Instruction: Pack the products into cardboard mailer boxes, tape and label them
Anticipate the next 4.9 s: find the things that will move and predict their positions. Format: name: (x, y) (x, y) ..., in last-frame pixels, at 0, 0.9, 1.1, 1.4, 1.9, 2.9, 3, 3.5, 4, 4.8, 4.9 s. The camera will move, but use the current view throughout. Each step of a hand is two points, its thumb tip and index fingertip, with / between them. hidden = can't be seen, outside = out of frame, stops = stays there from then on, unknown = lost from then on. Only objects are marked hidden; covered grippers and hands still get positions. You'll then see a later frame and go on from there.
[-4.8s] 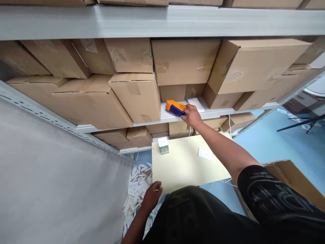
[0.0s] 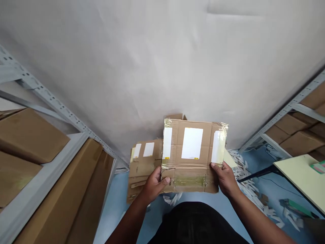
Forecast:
cardboard mailer box with white labels: (192, 155) (303, 183) (320, 175) outside outside outside outside outside outside outside outside
left hand: (170, 178)/(171, 168) (295, 167)/(296, 165) (302, 157)/(302, 158) (317, 148)/(314, 150) outside (324, 161)/outside outside outside outside (320, 161)/outside (320, 161)/outside
right hand: (212, 163)/(210, 156) outside outside outside outside outside outside outside outside outside outside

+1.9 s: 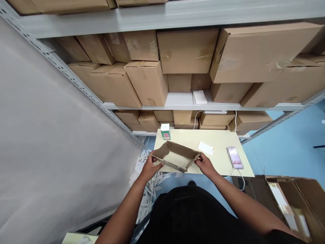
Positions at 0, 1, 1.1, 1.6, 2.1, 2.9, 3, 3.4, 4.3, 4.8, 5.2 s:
orange and blue tape dispenser: (198, 156) (198, 156) (198, 156) (198, 156) (199, 157) (196, 152) (196, 152) (195, 151) (171, 153) (176, 155) (176, 155)
cardboard mailer box with white labels: (176, 157) (175, 154) (174, 153) (175, 153) (176, 154) (175, 157) (175, 156) (178, 157) (168, 159) (172, 161) (174, 161)
left hand: (163, 163)/(157, 151) (164, 159)/(165, 152) (164, 157)/(165, 151) (164, 150)/(162, 140) (164, 151)/(166, 147) (165, 153)/(169, 149) (165, 153)/(170, 149) (170, 154)/(173, 153) (164, 149)/(168, 153) (158, 156)/(161, 158) (165, 158)/(164, 150)
right hand: (195, 159)/(193, 154) (193, 149)/(191, 148) (197, 152)/(193, 151) (187, 156)/(191, 150) (197, 158)/(197, 154) (186, 153)/(185, 153) (188, 153)/(187, 154) (197, 157)/(197, 155) (174, 150)/(181, 156) (178, 152)/(187, 157) (177, 152)/(184, 156)

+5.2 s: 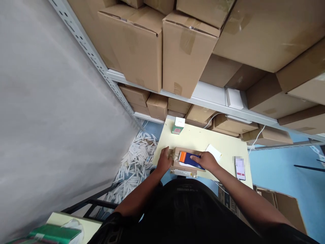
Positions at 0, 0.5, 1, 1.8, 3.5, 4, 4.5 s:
orange and blue tape dispenser: (189, 159) (193, 159) (231, 166) hidden (231, 172) (239, 174) (237, 171)
cardboard mailer box with white labels: (184, 164) (188, 164) (191, 161) stops
left hand: (172, 156)/(172, 147) (185, 168)/(183, 147) (184, 168)/(184, 148) (183, 168)/(184, 148) (181, 166)/(183, 153) (181, 164)/(183, 150) (182, 153)/(181, 145)
right hand: (191, 156)/(196, 161) (193, 158)/(198, 163) (229, 164)/(238, 170) unknown

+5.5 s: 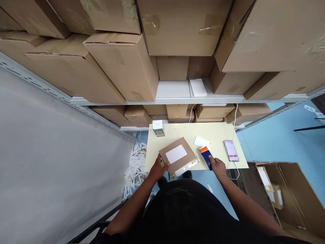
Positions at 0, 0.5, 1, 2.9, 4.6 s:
cardboard mailer box with white labels: (178, 157) (177, 157) (178, 156) (176, 168) outside
left hand: (168, 163)/(162, 152) (168, 179)/(166, 161) (168, 170)/(167, 160) (167, 187)/(167, 185) outside
right hand: (210, 155)/(212, 165) (202, 158)/(205, 160) (204, 160)/(206, 158) (192, 163)/(188, 157) outside

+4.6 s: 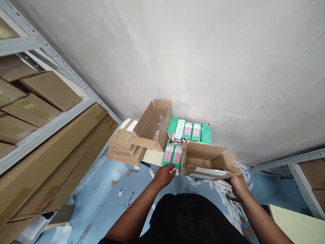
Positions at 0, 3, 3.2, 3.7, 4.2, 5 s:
cardboard mailer box with white labels: (207, 163) (185, 151) (182, 151) (176, 156) (186, 174) outside
clear bubble wrap piece: (159, 125) (142, 103) (153, 116) (181, 156) (186, 175) outside
left hand: (176, 170)/(177, 168) (135, 105)/(134, 103) (146, 123)/(147, 123) (166, 163)/(167, 163) (173, 176)/(176, 178) (270, 243)/(265, 224)
right hand: (224, 170)/(223, 169) (201, 158)/(201, 157) (198, 158)/(199, 157) (196, 164)/(196, 163) (203, 195)/(204, 193) outside

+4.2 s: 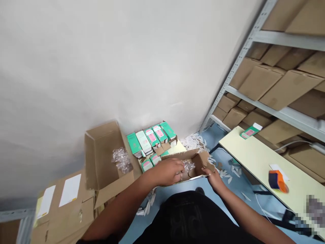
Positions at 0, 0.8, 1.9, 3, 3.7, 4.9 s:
orange and blue tape dispenser: (278, 181) (278, 181) (278, 181) (277, 169) hidden (286, 157)
cardboard mailer box with white labels: (187, 167) (257, 160) (263, 144) (265, 142) (265, 142) (262, 144)
clear bubble wrap piece: (188, 167) (254, 161) (259, 143) (265, 142) (265, 142) hidden
green and white product carton: (251, 131) (251, 131) (251, 131) (250, 124) (273, 135) (259, 146)
left hand: (181, 178)/(184, 177) (236, 155)/(229, 150) (250, 136)/(246, 136) (256, 122)/(253, 118) (265, 126)/(260, 125) (247, 137)/(246, 135)
right hand: (204, 168)/(202, 167) (271, 171)/(265, 168) (272, 160)/(268, 161) (292, 165)/(284, 166) (294, 138)/(287, 142) (281, 156)/(281, 159)

